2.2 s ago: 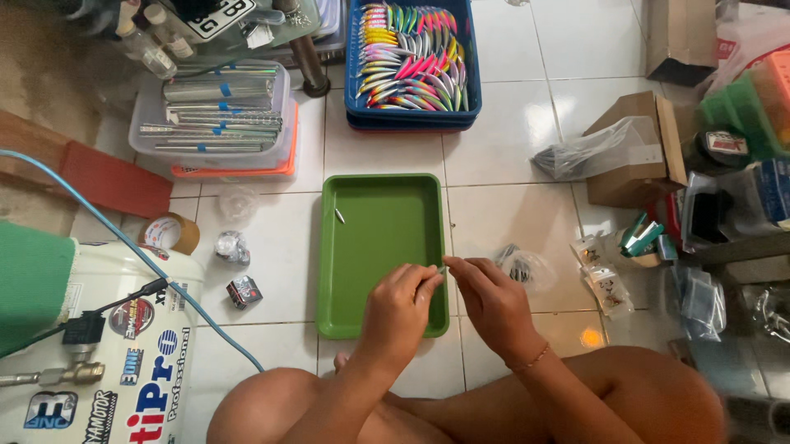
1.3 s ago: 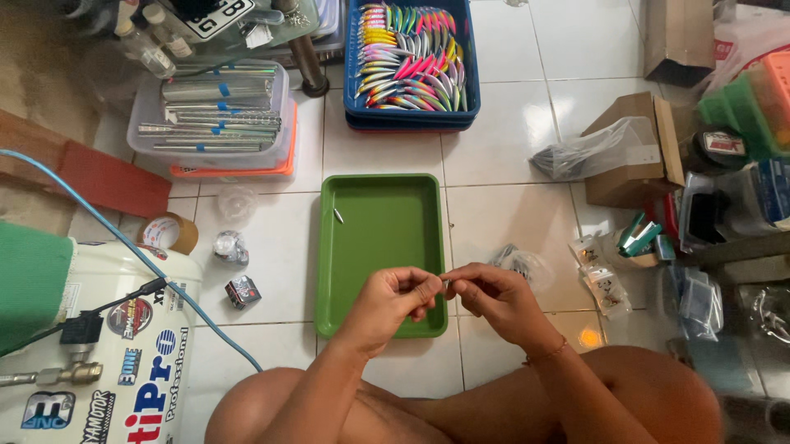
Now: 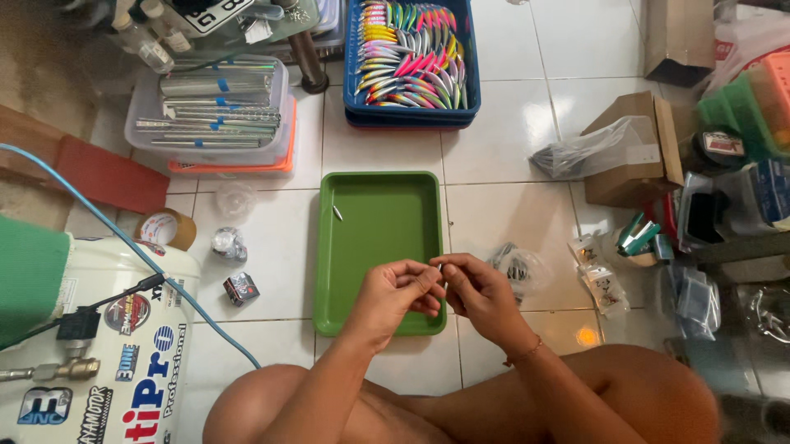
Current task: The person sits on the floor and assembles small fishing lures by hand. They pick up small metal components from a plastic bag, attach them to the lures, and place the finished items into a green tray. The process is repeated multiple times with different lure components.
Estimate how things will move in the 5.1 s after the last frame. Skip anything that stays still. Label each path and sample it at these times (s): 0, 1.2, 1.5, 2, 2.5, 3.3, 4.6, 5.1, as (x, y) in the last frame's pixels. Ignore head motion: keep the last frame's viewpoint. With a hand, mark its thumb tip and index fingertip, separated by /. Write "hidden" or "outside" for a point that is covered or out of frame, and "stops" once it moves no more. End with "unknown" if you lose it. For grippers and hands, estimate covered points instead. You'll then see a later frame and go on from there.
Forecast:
left hand: (438, 269)/(439, 276) (447, 276)/(438, 277) (450, 280)/(443, 282) (452, 280)/(443, 280) (436, 266)/(441, 274) (444, 275)/(440, 283) (441, 272)/(422, 240) (432, 264)/(436, 248)
right hand: (452, 270)/(434, 266) (450, 271)/(440, 258) (454, 271)/(443, 261) (453, 272)/(443, 264) (459, 268)/(444, 249) (452, 272)/(443, 261) (445, 271)/(442, 275) (441, 273)/(443, 277)

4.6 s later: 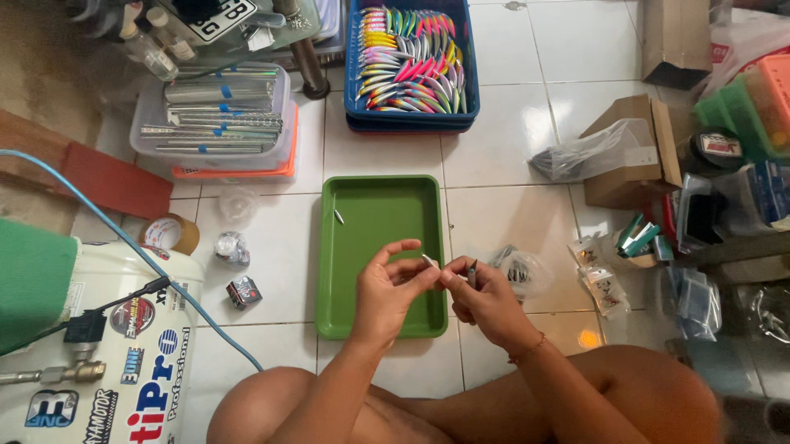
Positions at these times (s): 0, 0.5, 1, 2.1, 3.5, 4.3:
small silver metal lure: (431, 261) (435, 260) (431, 256) (414, 244) hidden (347, 216)
small silver metal lure: (472, 273) (474, 271) (470, 277) (514, 258) (519, 241) (441, 271)
left hand: (441, 274)/(421, 243) (432, 266)/(435, 250) (430, 260)/(428, 247) (411, 254)/(413, 244) (382, 199)/(381, 200) (442, 274)/(446, 275)
right hand: (444, 273)/(441, 277) (441, 275)/(442, 279) (446, 273)/(444, 289) (481, 247)/(485, 247) (527, 245)/(523, 236) (449, 281)/(452, 283)

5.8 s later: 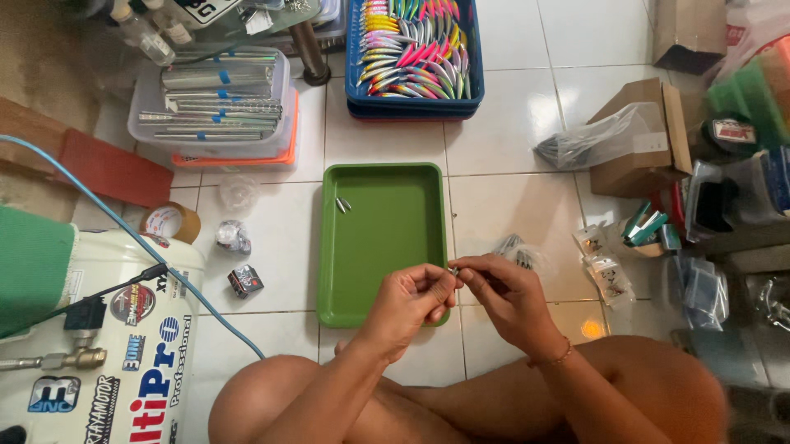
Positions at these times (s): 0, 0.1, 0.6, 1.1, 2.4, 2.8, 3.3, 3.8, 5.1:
left hand: (455, 272)/(458, 283) (455, 273)/(457, 282) (450, 267)/(450, 268) (454, 275)/(447, 273) (439, 262)/(448, 270) (444, 266)/(448, 278) (451, 281)/(452, 288) (442, 266)/(448, 273) (451, 284)/(443, 282)
right hand: (465, 271)/(454, 262) (465, 270)/(454, 262) (470, 265)/(456, 249) (466, 270)/(452, 256) (464, 266)/(448, 257) (468, 273)/(453, 267) (460, 283)/(446, 279) (461, 261)/(446, 253) (458, 272)/(449, 264)

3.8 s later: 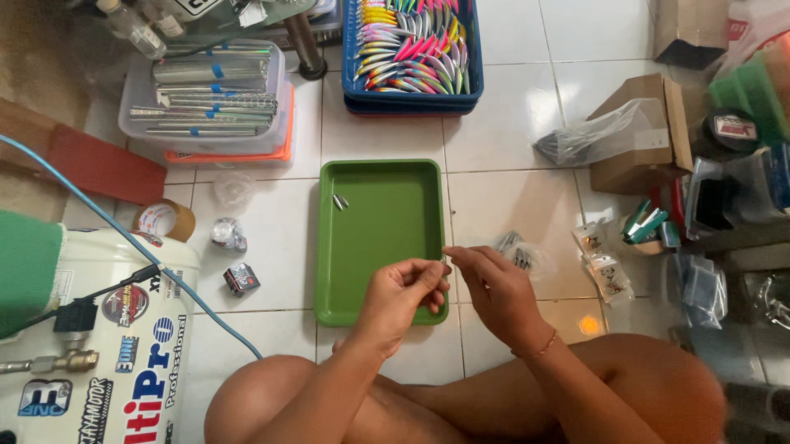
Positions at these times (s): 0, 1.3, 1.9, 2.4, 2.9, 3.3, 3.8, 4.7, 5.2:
small silver metal lure: (444, 261) (447, 275) (442, 266) (428, 254) (424, 253) (435, 269) (438, 262) (445, 264) (443, 272)
left hand: (441, 265)/(447, 271) (450, 283)/(442, 281) (437, 268)/(436, 271) (424, 256)/(429, 252) (426, 258)/(427, 249) (433, 275)/(435, 274) (433, 265)/(438, 267) (438, 261)/(442, 268) (440, 264)/(444, 274)
right hand: (460, 260)/(445, 252) (458, 271)/(448, 263) (457, 267)/(442, 260) (449, 279)/(442, 263) (436, 280)/(434, 272) (450, 271)/(445, 267) (456, 264)/(439, 254) (461, 267)/(448, 255) (459, 276)/(447, 266)

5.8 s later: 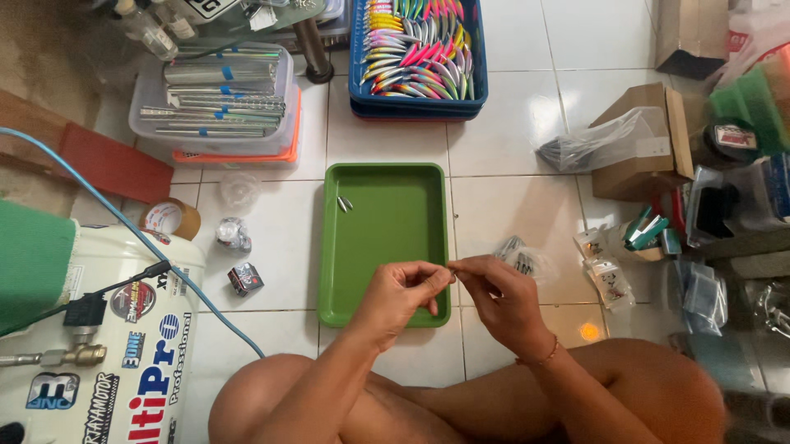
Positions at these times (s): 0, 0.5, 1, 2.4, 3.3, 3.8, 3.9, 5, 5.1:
small silver metal lure: (451, 273) (445, 264) (448, 276) (439, 256) (434, 245) (449, 258) (450, 258) (344, 213) (344, 213)
left hand: (448, 274)/(450, 276) (451, 272)/(441, 261) (453, 285)/(445, 280) (448, 262)/(445, 248) (438, 250)/(444, 244) (451, 269)/(445, 262) (450, 270)/(446, 264) (345, 214)/(343, 213) (346, 214)/(342, 213)
right hand: (460, 271)/(451, 266) (465, 269)/(454, 258) (463, 278)/(453, 269) (455, 269)/(452, 272) (458, 266)/(452, 266) (462, 262)/(452, 246) (462, 262)/(452, 247) (531, 263)/(534, 266) (522, 271)/(525, 272)

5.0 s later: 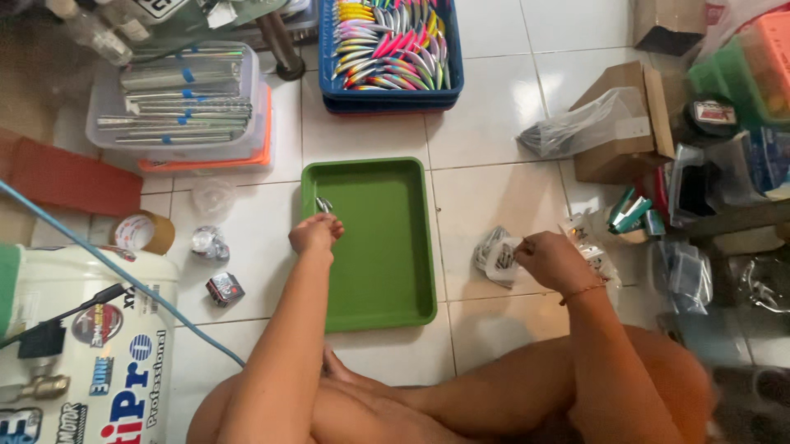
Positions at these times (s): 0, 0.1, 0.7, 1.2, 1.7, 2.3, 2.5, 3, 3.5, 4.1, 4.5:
small silver metal lure: (328, 217) (329, 217) (326, 200) (321, 206) stops
left hand: (330, 217)/(327, 217) (331, 217)/(326, 216) (330, 208)/(325, 204) (365, 225)/(374, 220) (427, 269)/(434, 267) (425, 264)/(430, 268) (428, 269)/(431, 274) (430, 267)/(432, 267) (431, 273)/(427, 268) (437, 281)/(431, 284) (428, 272)/(421, 267)
right hand: (520, 258)/(523, 261) (511, 266)/(515, 267) (508, 262)/(509, 269) (520, 251)/(525, 253) (446, 261)/(439, 248) (453, 265)/(438, 254) (451, 265)/(438, 258) (452, 258)/(438, 250) (452, 268)/(437, 260) (445, 272)/(436, 271) (449, 261)/(434, 250)

